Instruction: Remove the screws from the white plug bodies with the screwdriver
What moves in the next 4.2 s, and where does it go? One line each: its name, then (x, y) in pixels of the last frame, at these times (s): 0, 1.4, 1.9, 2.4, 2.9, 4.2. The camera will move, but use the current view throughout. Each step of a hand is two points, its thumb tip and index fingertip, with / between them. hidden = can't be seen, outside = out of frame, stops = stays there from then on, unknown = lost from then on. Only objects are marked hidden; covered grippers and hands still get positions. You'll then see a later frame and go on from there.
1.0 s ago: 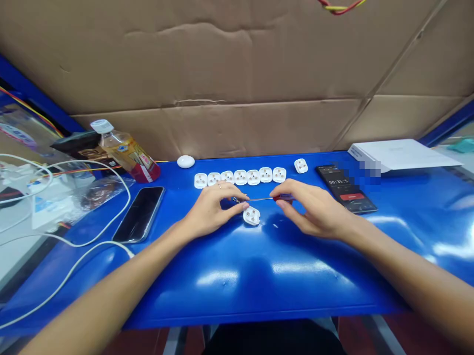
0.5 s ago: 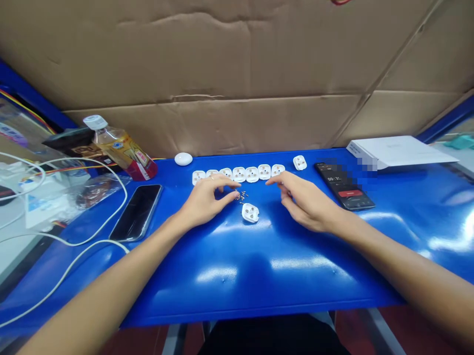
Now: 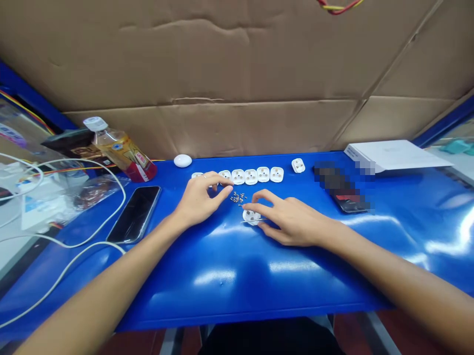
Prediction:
small red-handled screwdriver: hidden (298, 161) (304, 167) (303, 185) (304, 163) (293, 164)
white plug body: (252, 216) (290, 174) (290, 174) (290, 174) (290, 174) (278, 186)
white plug body: (298, 166) (299, 165) (307, 171) (298, 193) (314, 207) (314, 207)
left hand: (232, 187)/(234, 185) (235, 190)/(237, 191) (235, 190)/(237, 191) (238, 195)/(242, 195) stops
right hand: (262, 222)/(243, 206) (297, 171)/(294, 159) (305, 176)/(305, 167) (298, 199)/(300, 193) (290, 173)/(293, 171) (278, 173)/(280, 173)

